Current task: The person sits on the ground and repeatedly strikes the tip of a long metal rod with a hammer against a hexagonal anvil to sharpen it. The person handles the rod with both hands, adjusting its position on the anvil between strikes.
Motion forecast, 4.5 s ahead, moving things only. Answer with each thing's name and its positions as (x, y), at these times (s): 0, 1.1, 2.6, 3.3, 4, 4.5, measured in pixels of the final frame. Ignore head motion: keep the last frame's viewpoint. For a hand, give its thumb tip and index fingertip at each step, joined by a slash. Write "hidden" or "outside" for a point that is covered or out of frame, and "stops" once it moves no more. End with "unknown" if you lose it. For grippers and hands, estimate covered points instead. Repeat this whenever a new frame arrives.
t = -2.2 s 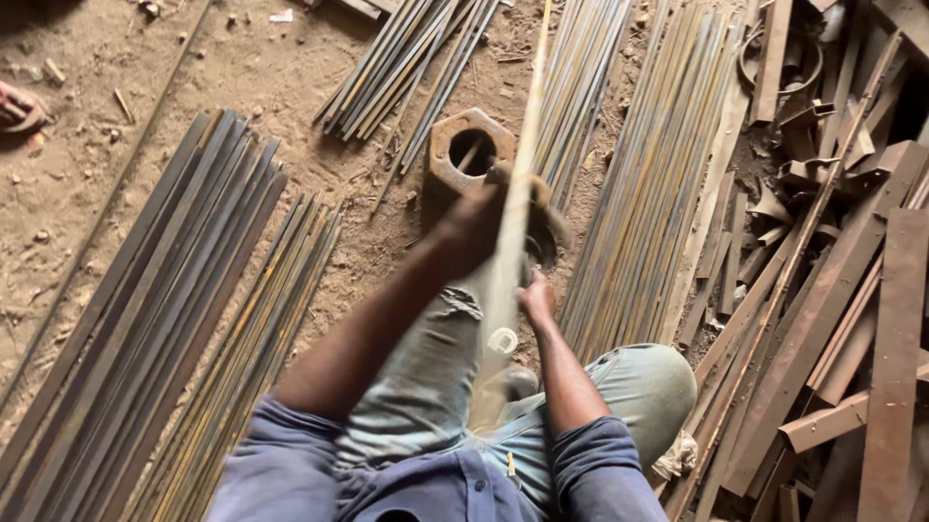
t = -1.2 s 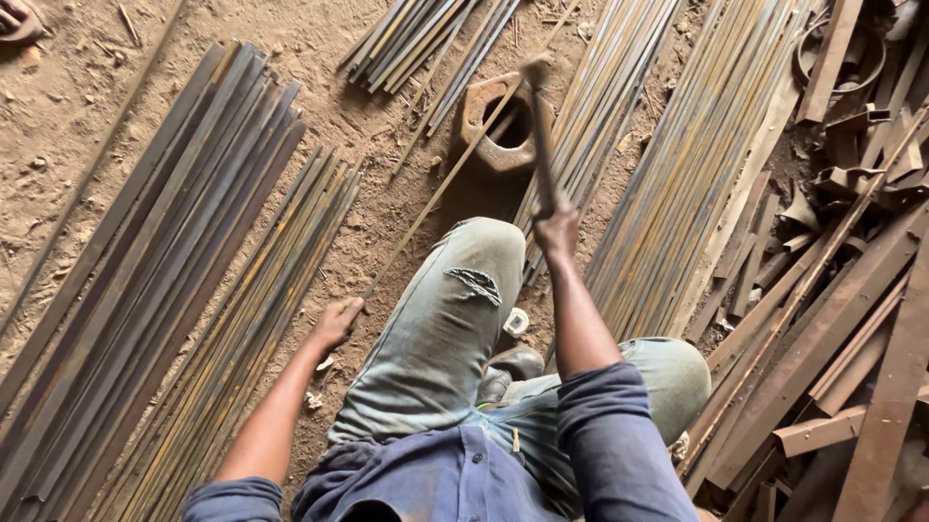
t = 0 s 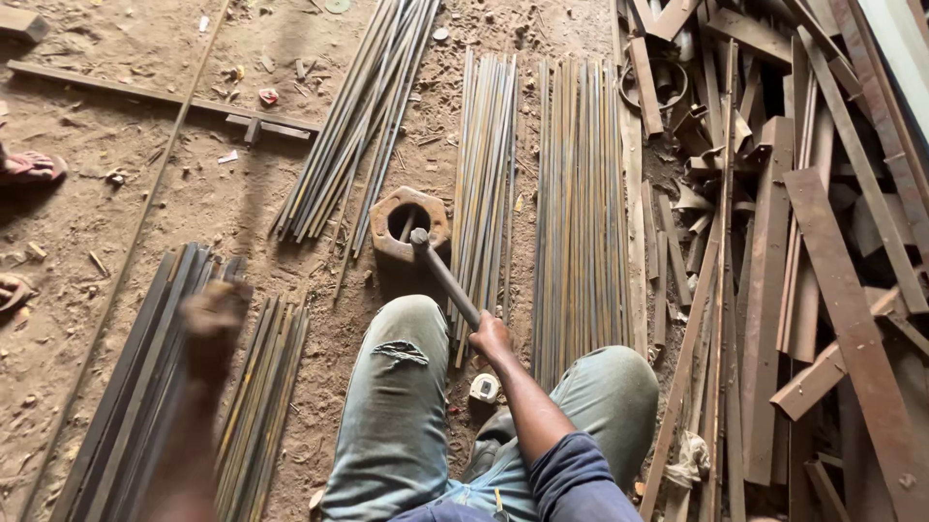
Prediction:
long thin square metal rod: (253, 188) (364, 235) (380, 218) (378, 226) (359, 275) (318, 363)
hammer: (447, 280) (449, 279) (452, 268) (456, 259) (425, 214) (447, 155)
left hand: (240, 290)/(248, 306) (358, 245)/(354, 210) (369, 317)/(373, 333) (359, 331)/(361, 331) (314, 387)/(321, 398) (287, 420)/(291, 431)
right hand: (477, 335)/(480, 325) (479, 334)/(483, 321) (482, 325)/(491, 311) (473, 318)/(476, 309) (450, 271)/(451, 258) (446, 222)/(445, 216)

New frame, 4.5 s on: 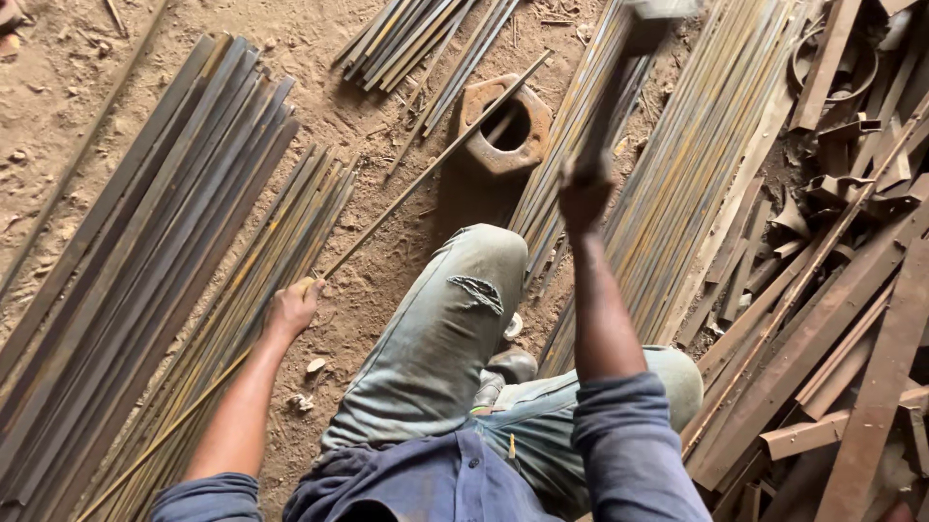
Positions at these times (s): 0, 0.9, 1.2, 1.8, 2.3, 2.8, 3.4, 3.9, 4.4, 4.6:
long thin square metal rod: (363, 238) (393, 224) (389, 218) (440, 175) (493, 144) (647, 193) (708, 217) (656, 213) (482, 143) (463, 156)
hammer: (615, 90) (569, 127) (677, 68) (538, 180) (543, 189) (539, 155) (539, 181) (545, 159) (559, 198) (576, 172)
left hand: (319, 280)/(316, 290) (300, 318)/(294, 338) (289, 324)/(279, 349) (361, 284)/(356, 278) (424, 239)/(417, 255) (633, 190)/(674, 169) (695, 150)/(695, 197) (662, 152)/(670, 195) (395, 248)/(382, 270) (355, 289)/(349, 302)
right hand: (571, 163)/(575, 156) (555, 198)/(561, 190) (581, 136)/(586, 142) (541, 250)/(548, 242) (540, 253)/(544, 250) (528, 235)/(529, 231) (523, 241)/(518, 243) (530, 243)/(523, 247) (531, 257)/(532, 256) (538, 244)/(545, 242)

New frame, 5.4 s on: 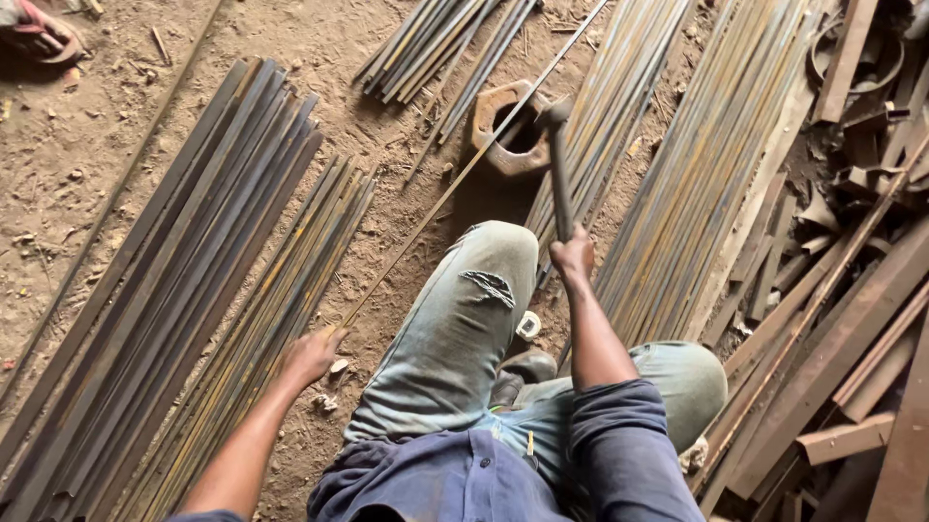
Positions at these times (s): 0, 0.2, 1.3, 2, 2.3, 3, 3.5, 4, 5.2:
long thin square metal rod: (467, 170) (481, 151) (750, 192) (745, 201) (561, 176) (458, 161) (475, 156) (493, 133) (550, 169)
hammer: (559, 174) (537, 198) (540, 198) (543, 196) (552, 209) (622, 100) (561, 177) (547, 209) (607, 280)
left hand: (344, 327)/(339, 337) (389, 273)/(381, 293) (724, 182)/(759, 221) (723, 188)/(753, 219) (535, 249)/(523, 255) (367, 323)/(362, 323) (368, 322)/(359, 317) (436, 246)/(427, 262) (476, 266)/(506, 261)
right hand: (560, 244)/(565, 226) (550, 266)/(556, 250) (551, 268)/(560, 256) (548, 266)/(556, 255) (549, 270)/(556, 260) (565, 181)/(580, 183) (547, 240)/(553, 229) (537, 272)/(545, 262) (743, 414)/(688, 380)

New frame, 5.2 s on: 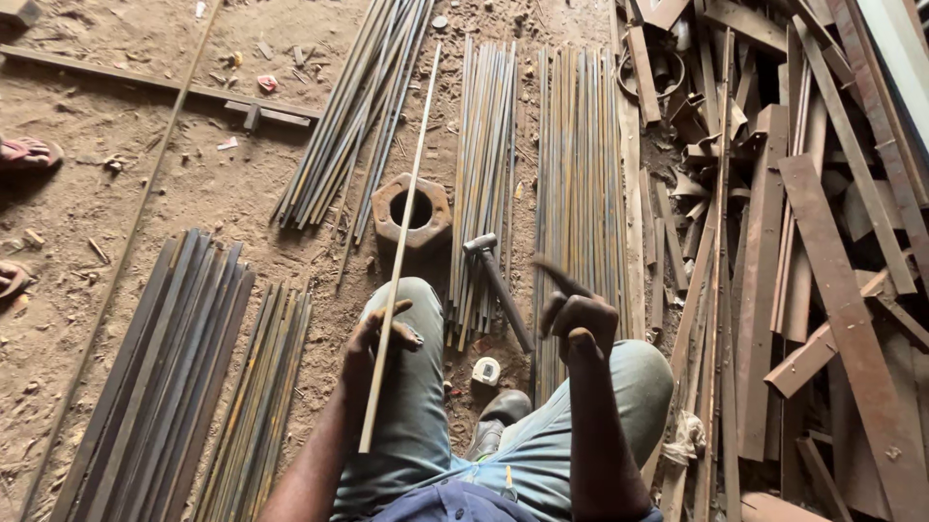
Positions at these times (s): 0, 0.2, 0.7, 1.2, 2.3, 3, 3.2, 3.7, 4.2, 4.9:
long thin square metal rod: (406, 218) (395, 218) (399, 219) (401, 218) (403, 218) (407, 215) (420, 198) (481, 168) (489, 161) (398, 218)
hammer: (499, 290) (499, 290) (499, 290) (499, 290) (499, 290) (499, 290) (497, 278) (498, 303) (493, 303) (485, 270)
left hand: (373, 313)/(407, 303) (353, 318)/(392, 306) (350, 317)/(396, 307) (351, 312)/(399, 306) (351, 313)/(402, 307) (398, 328)/(410, 305) (414, 310)/(433, 292) (471, 180)/(493, 195) (476, 170)/(505, 165) (382, 292)/(388, 309)
right hand: (581, 333)/(554, 331) (616, 354)/(590, 355) (697, 397)/(590, 369) (674, 397)/(628, 278) (784, 260)/(752, 54) (513, 205)/(505, 215) (490, 289)/(505, 283) (489, 331)/(495, 335) (481, 329)/(487, 327) (499, 293)/(494, 299)

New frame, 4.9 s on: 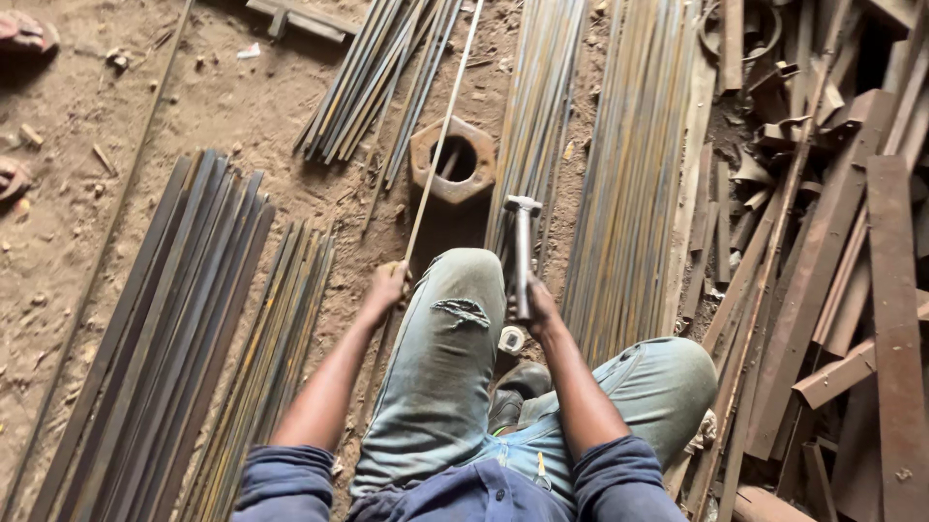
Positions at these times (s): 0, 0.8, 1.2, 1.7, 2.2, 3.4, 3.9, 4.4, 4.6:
long thin square metal rod: (430, 181) (397, 210) (406, 180) (494, 163) (560, 138) (414, 181) (394, 224) (372, 255) (379, 245)
hammer: (523, 255) (443, 147) (472, 215) (482, 227) (477, 230) (487, 231) (476, 190) (434, 180) (460, 183)
left hand: (406, 259)/(409, 277) (346, 369)/(353, 390) (362, 315)/(366, 320) (481, 194)/(507, 179) (554, 197)/(601, 196) (386, 289)/(391, 300) (314, 424)/(321, 426) (283, 463)/(287, 473) (291, 454)/(296, 461)
right hand: (527, 275)/(520, 279) (481, 206)/(478, 203) (491, 257)/(500, 252) (498, 266)/(512, 259) (536, 208)/(571, 198) (490, 283)/(493, 281) (490, 259)/(496, 250) (470, 231)/(478, 221) (486, 246)/(491, 236)

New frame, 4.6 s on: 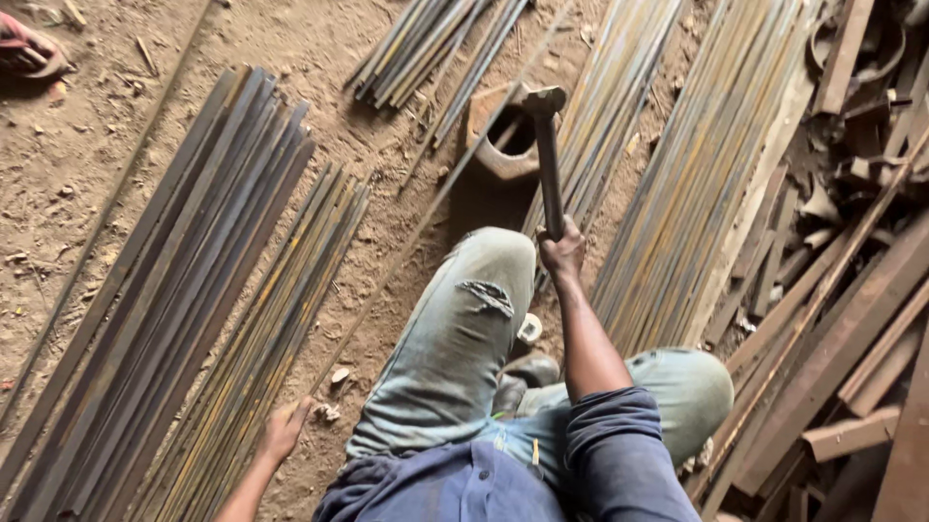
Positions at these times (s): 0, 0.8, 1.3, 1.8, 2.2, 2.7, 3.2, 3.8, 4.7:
long thin square metal rod: (434, 207) (611, 165) (743, 154) (767, 150) (750, 156) (557, 143) (462, 167) (454, 185) (633, 194)
hammer: (549, 167) (552, 179) (549, 208) (549, 203) (551, 212) (553, 212) (571, 188) (520, 175) (548, 189)
left hand: (314, 392)/(314, 398) (571, 257)/(609, 211) (725, 209)/(773, 246) (760, 196)/(765, 249) (743, 202)/(762, 249) (541, 197)/(544, 212) (391, 311)/(388, 318) (366, 352)/(360, 355) (617, 194)/(651, 215)
right hand: (544, 233)/(551, 224) (542, 260)/(544, 258) (557, 271)/(558, 266) (554, 272)/(553, 268) (554, 272)/(552, 267) (539, 267)/(535, 263) (544, 255)/(553, 249) (535, 236)/(540, 222) (547, 278)/(559, 269)

